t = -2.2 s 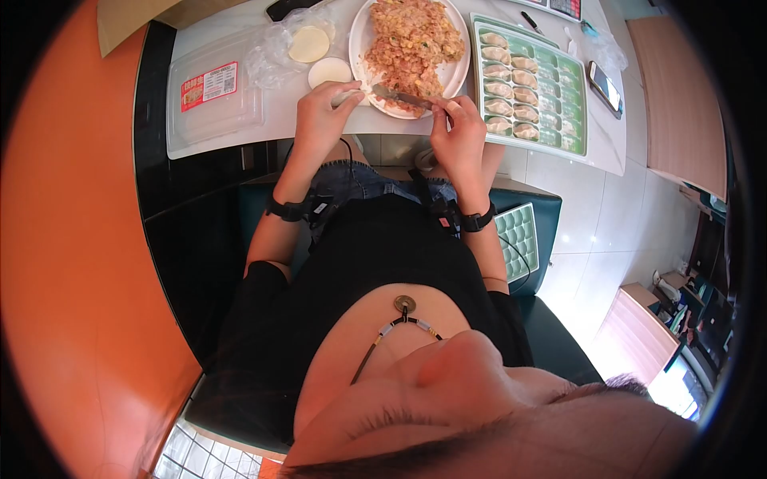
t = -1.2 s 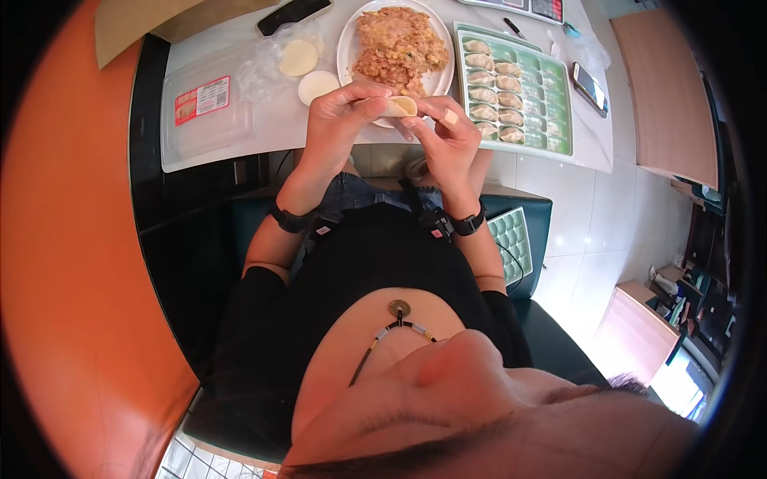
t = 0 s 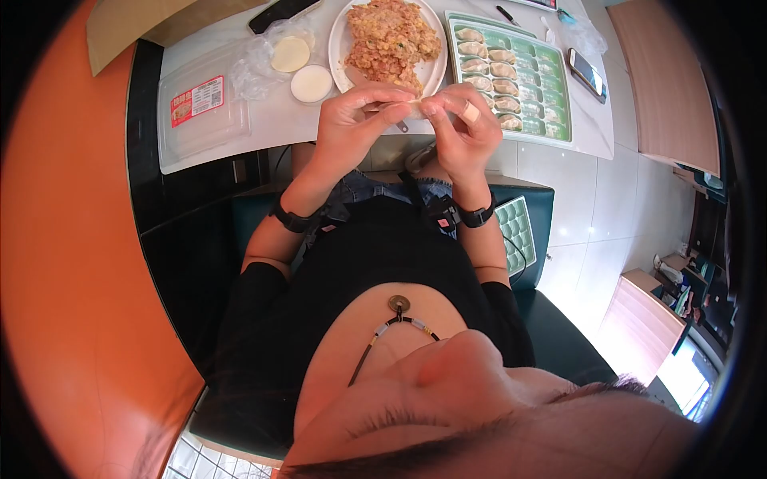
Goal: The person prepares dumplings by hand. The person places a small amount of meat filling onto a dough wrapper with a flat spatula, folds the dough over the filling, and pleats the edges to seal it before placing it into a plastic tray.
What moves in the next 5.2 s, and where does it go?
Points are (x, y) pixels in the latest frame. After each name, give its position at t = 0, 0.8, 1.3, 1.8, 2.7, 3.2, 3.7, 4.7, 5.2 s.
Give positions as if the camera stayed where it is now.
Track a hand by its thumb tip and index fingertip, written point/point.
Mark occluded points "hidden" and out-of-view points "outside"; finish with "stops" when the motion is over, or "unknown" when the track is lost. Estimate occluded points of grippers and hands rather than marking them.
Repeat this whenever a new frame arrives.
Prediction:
dough wrapper / dumpling: (412, 107) (426, 117) (434, 129) (446, 130) (434, 123) (473, 112) (465, 114) (468, 118) (464, 135)
left hand: (404, 105)/(407, 92) (443, 119)/(453, 84) (437, 111)/(478, 95) (448, 111)/(491, 89) (435, 103)/(469, 78) (447, 110)/(450, 94) (457, 112)/(457, 97) (464, 117)/(464, 104) (462, 133)/(466, 120)
right hand: (421, 107)/(428, 91) (456, 104)/(428, 108) (445, 111)/(422, 110) (456, 110)/(428, 107) (447, 100)/(425, 84) (494, 104)/(467, 94) (491, 104)/(465, 84) (488, 125)/(494, 121) (477, 131)/(478, 127)

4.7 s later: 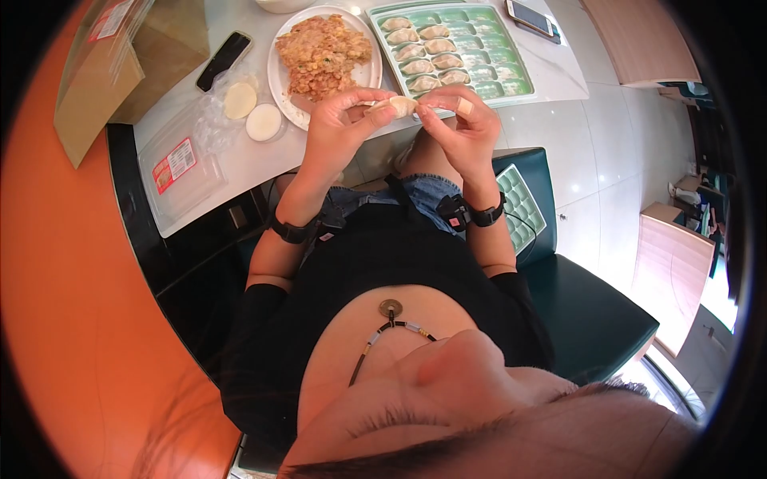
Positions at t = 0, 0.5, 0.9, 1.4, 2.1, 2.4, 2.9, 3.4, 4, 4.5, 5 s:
dough wrapper / dumpling: (400, 107) (407, 124) (436, 19) (424, 17) (418, 19) stops
dough wrapper / dumpling: (240, 99) (240, 99) (240, 99) (240, 99) (240, 99) (235, 100) (233, 102) (264, 125) (232, 126) (242, 120) (260, 122)
left hand: (392, 107)/(391, 95) (402, 123)/(404, 109) (304, 106)/(300, 88) (202, 143)/(198, 134) (235, 102)/(233, 98) (226, 99)/(229, 99) (222, 105)/(224, 102) (273, 130)/(264, 112) (223, 121)/(226, 113) (225, 117)/(231, 107) (266, 128)/(261, 114)
right hand: (421, 106)/(425, 100) (418, 116)/(416, 111) (444, 13)/(444, 9) (429, 9)/(430, 5) (425, 57)/(422, 48) (426, 76)/(422, 67) (438, 93)/(433, 83) (438, 97)/(435, 88) (429, 106)/(425, 96) (416, 116)/(412, 104) (414, 116)/(409, 105)

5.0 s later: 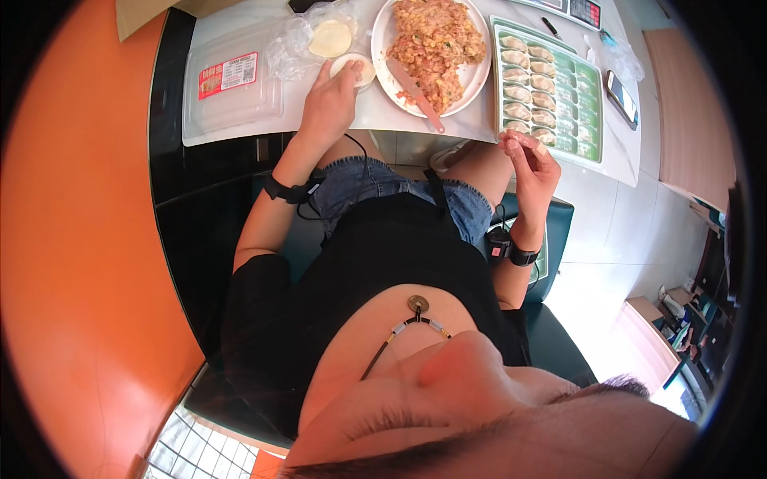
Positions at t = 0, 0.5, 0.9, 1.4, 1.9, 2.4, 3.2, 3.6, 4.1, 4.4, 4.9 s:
flat metal spatula: (416, 95) (416, 95) (416, 95) (416, 95) (417, 96) (432, 96) (443, 120) (449, 118) (427, 118) (425, 124) (441, 121)
dough wrapper / dumpling: (351, 69) (327, 61) (355, 69) (328, 59) (356, 69) (358, 79) (380, 112) (385, 112) stops
left hand: (355, 78)/(356, 62) (314, 54)/(323, 44) (353, 77)/(357, 60) (317, 53)/(323, 43) (358, 81)/(358, 73) (345, 77)/(350, 72) (364, 100)/(385, 98) (369, 98)/(390, 96) stops
right hand: (509, 140)/(509, 128) (496, 138)/(495, 128) (492, 137)/(491, 126) (489, 136)/(487, 126) (439, 132)/(450, 111) (449, 114)/(448, 100) (461, 140)/(459, 130) (463, 128)/(461, 119) (446, 134)/(445, 125) (445, 145)/(442, 134) (460, 137)/(461, 128)

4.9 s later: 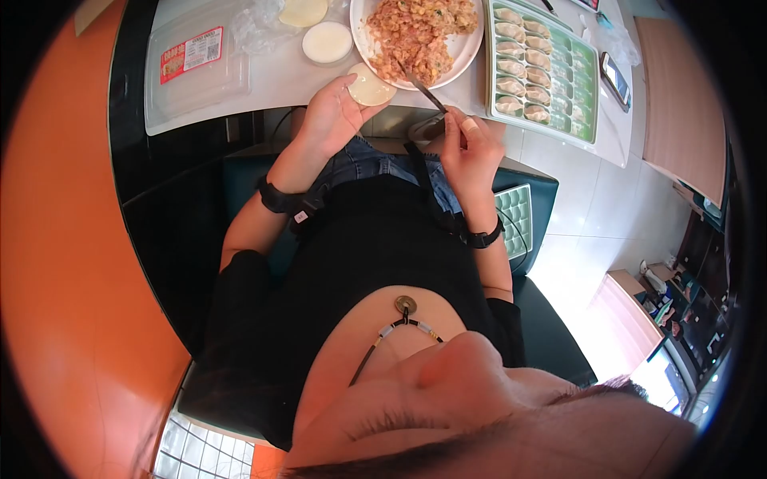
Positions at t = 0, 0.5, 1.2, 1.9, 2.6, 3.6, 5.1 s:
flat metal spatula: (429, 95) (435, 98) (406, 105) (417, 86) (401, 99) (421, 97) (441, 63)
left hand: (353, 69)/(376, 66) (355, 69)/(377, 64) (354, 67)/(375, 61) (352, 67)/(373, 63) (348, 67)/(370, 63) (352, 71)/(381, 66) (333, 58)/(376, 52)
right hand: (450, 113)/(451, 103) (453, 116)/(450, 104) (439, 133)/(436, 118) (444, 104)/(442, 92) (430, 126)/(429, 106) (471, 83)/(463, 81) (458, 88)/(459, 71)

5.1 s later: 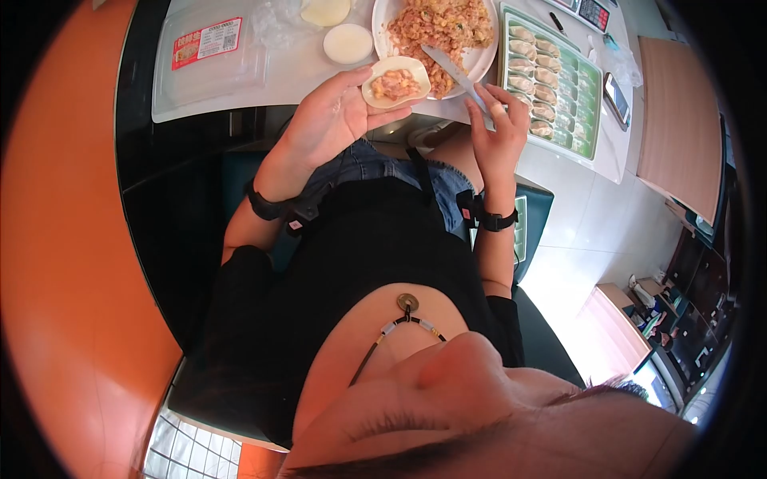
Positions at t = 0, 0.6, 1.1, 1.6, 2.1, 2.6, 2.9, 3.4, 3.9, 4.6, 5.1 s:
dough wrapper / dumpling: (395, 83) (411, 94) (425, 100) (442, 90) (439, 94) (440, 93) (448, 98) (434, 90) (455, 94) (456, 102) (461, 110)
left hand: (363, 60)/(402, 59) (426, 109)/(430, 74) (438, 107)/(444, 88) (420, 92)/(418, 77) (419, 85)/(416, 71) (437, 85)/(438, 69) (442, 94)/(444, 84) (449, 97)/(455, 67) (448, 89)/(457, 76) (454, 111)/(464, 96) (446, 107)/(455, 87)
right hand: (473, 100)/(476, 84) (429, 92)/(437, 84) (442, 90)/(450, 82) (466, 85)/(460, 81) (454, 89)/(453, 88) (461, 90)/(464, 87) (457, 94)/(464, 89) (459, 91)/(471, 81) (465, 100)/(476, 92) (473, 102)/(483, 98) (453, 123)/(482, 85)

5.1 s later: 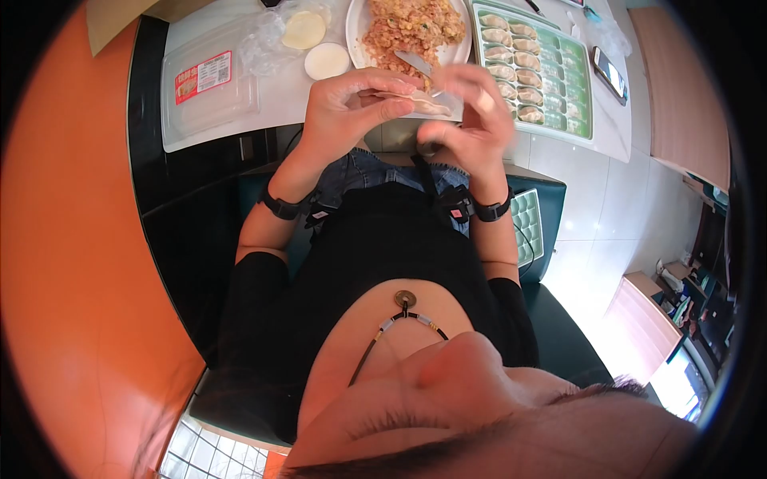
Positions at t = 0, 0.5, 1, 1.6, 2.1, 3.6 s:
dough wrapper / dumpling: (421, 104) (432, 88) (435, 99) (437, 109) (447, 109) (474, 76)
left hand: (406, 104)/(410, 83) (415, 89)/(389, 60) (427, 75)/(470, 68) (442, 83)/(490, 79) (447, 86)/(494, 71) (459, 72)/(467, 55)
right hand: (416, 118)/(433, 75) (454, 83)/(421, 60) (444, 81)/(418, 75) (450, 92)/(425, 81) (454, 89)/(432, 85) (489, 93)/(501, 86)

